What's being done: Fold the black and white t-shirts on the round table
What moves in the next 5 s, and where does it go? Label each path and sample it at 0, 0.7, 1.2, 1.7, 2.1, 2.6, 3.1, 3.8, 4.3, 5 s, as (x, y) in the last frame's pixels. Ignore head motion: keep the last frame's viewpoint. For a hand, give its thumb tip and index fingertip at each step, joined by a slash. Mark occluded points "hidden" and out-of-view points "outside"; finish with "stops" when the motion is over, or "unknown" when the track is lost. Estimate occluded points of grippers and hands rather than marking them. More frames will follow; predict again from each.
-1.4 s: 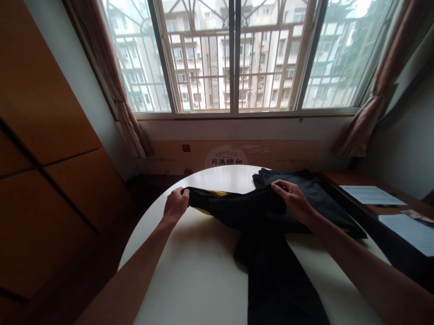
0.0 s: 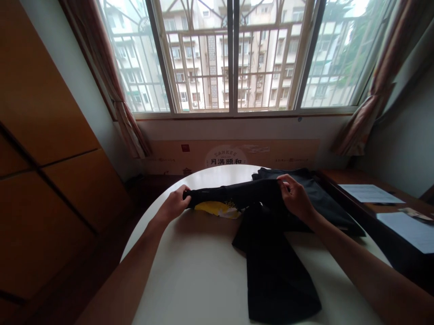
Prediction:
black t-shirt with yellow and white print: (252, 221) (260, 227) (260, 225) (259, 218) (261, 224) (256, 216) (260, 221) (262, 224) (248, 215) (250, 210)
left hand: (189, 196)/(191, 194) (206, 214)/(206, 206) (198, 192)/(198, 196) (178, 185)/(179, 185) (189, 201)/(186, 191) (185, 199)/(183, 193) (185, 199)/(181, 193) (204, 203)/(203, 194) (206, 204)/(202, 198) (242, 218)/(245, 219)
right hand: (277, 181)/(275, 183) (300, 183)/(302, 185) (294, 187)/(289, 183) (300, 180)/(302, 184) (282, 187)/(283, 185) (261, 237)/(259, 241) (286, 193)/(302, 202) (270, 204)/(274, 207) (263, 265)/(261, 264) (264, 196)/(271, 194)

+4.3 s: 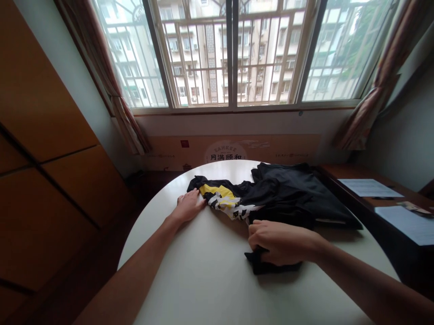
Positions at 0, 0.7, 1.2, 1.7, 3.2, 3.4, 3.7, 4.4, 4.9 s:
black t-shirt with yellow and white print: (248, 209) (249, 204) (235, 228) (234, 238) (245, 232) (242, 233) (245, 233) (246, 231) (235, 221)
left hand: (205, 199)/(202, 194) (240, 212)/(244, 213) (214, 187)/(214, 203) (194, 201)/(200, 191) (217, 196)/(215, 200) (219, 192)/(221, 198) (220, 220)/(213, 226) (232, 205)/(229, 201) (214, 199)/(213, 186)
right hand: (261, 258)/(259, 257) (262, 190)/(269, 189) (252, 226)/(255, 204) (263, 209)/(264, 197) (291, 187)/(290, 185) (291, 184)/(291, 183) (294, 182)/(293, 182) (288, 186)/(290, 187) (280, 182)/(281, 178)

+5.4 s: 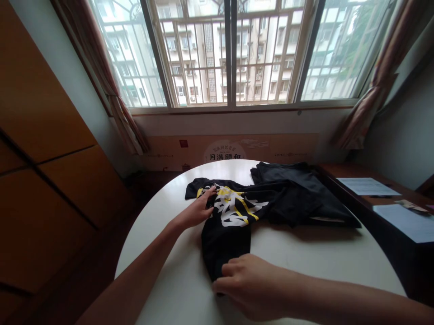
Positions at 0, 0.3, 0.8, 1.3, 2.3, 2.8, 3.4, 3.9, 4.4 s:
black t-shirt with yellow and white print: (234, 219) (234, 207) (237, 197) (233, 233) (222, 241) stops
left hand: (216, 208)/(217, 186) (213, 192)/(217, 188) (247, 223)/(243, 199) (203, 248)/(215, 245) (185, 194)/(178, 191) (177, 196)/(166, 193) (193, 192)/(191, 189) (195, 194)/(198, 186) (198, 202)/(205, 193)
right hand: (231, 304)/(215, 301) (262, 202)/(258, 202) (277, 194)/(268, 185) (303, 283)/(298, 291) (249, 215)/(246, 211) (249, 213)/(249, 216) (249, 212)/(254, 218) (248, 211)/(261, 219) (249, 210)/(262, 218)

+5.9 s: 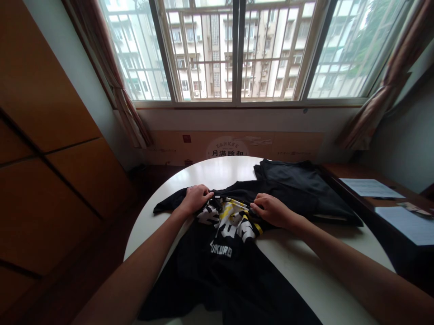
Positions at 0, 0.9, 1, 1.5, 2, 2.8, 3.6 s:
black t-shirt with yellow and white print: (225, 237) (224, 234) (225, 234) (227, 228) (225, 230) (221, 228) (227, 227)
left hand: (212, 193)/(208, 198) (201, 180)/(203, 180) (202, 173)/(204, 172) (200, 168)/(202, 165) (205, 181)/(202, 176) (200, 178)/(200, 173) (186, 180)/(184, 177)
right hand: (251, 204)/(259, 214) (247, 173)/(247, 172) (248, 168)/(249, 166) (250, 166)/(250, 166) (245, 167)/(248, 164) (244, 305)/(225, 290) outside/(274, 311)

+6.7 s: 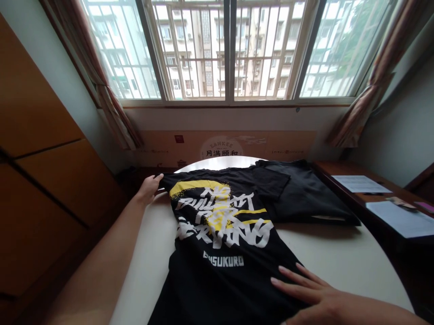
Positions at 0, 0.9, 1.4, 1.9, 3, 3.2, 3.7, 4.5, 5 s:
black t-shirt with yellow and white print: (222, 237) (223, 236) (223, 236) (223, 236) (221, 235) (221, 233) (219, 231) stops
left hand: (165, 175)/(163, 176) (161, 175)/(158, 179) (157, 180)/(151, 174) (178, 186)/(180, 182) (203, 177)/(195, 174) (204, 170)/(196, 170) stops
right hand: outside outside outside (286, 244)/(274, 229) (226, 176)/(232, 170) (225, 174)/(230, 170) (219, 174)/(224, 168) stops

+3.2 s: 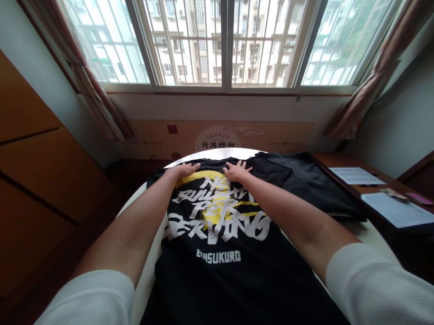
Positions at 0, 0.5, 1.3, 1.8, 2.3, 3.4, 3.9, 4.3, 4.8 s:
left hand: (201, 164)/(191, 164) (199, 164)/(191, 163) (199, 165)/(190, 160) (198, 166)/(190, 160) (216, 173)/(207, 164) (199, 193)/(193, 179) stops
right hand: (223, 168)/(228, 164) (217, 169)/(222, 162) (217, 167)/(224, 160) (219, 168)/(225, 160) (219, 168)/(228, 158) (206, 181)/(209, 174) outside outside outside/(204, 275)

